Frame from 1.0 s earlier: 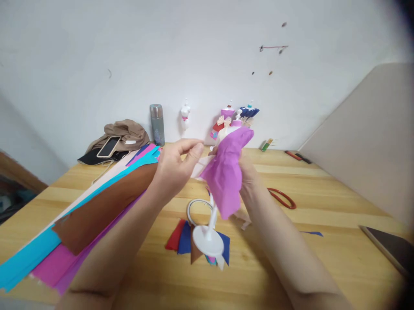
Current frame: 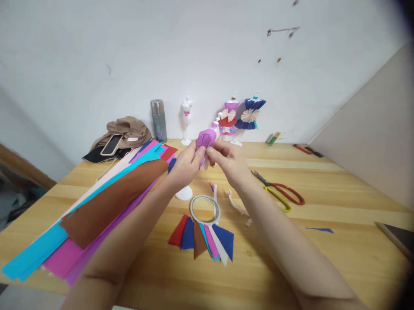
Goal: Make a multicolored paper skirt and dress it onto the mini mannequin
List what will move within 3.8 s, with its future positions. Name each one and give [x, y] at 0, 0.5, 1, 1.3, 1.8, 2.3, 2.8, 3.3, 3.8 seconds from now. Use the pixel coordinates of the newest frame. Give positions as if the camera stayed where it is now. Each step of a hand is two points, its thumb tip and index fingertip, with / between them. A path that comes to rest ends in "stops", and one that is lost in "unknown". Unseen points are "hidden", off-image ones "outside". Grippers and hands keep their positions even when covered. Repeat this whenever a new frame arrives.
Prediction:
white mini mannequin with purple paper wrap: [204, 147] [206, 149] [209, 150] [208, 150] [199, 148] [200, 151] stops
left hand: [204, 147]/[206, 152] [208, 149]/[212, 150] [211, 149]/[215, 151] [210, 147]/[213, 156] [202, 142]/[205, 141] [203, 150]/[205, 148] [201, 150]/[202, 151] [201, 149]/[203, 153] [192, 154]/[201, 156]
right hand: [203, 148]/[210, 158] [215, 137]/[213, 159] [217, 134]/[220, 157] [216, 135]/[219, 160] [204, 152]/[207, 158] [204, 152]/[206, 156] [200, 153]/[203, 159] stops

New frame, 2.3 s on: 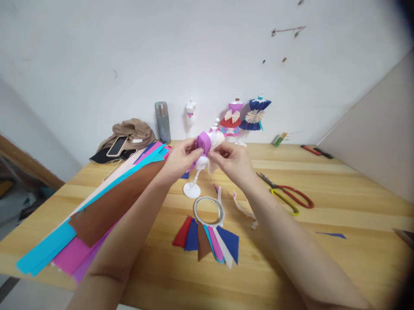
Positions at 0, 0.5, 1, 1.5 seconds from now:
left hand: [206, 150]/[209, 149] [205, 151]/[206, 152] [205, 150]/[207, 154] [196, 155]/[205, 157]

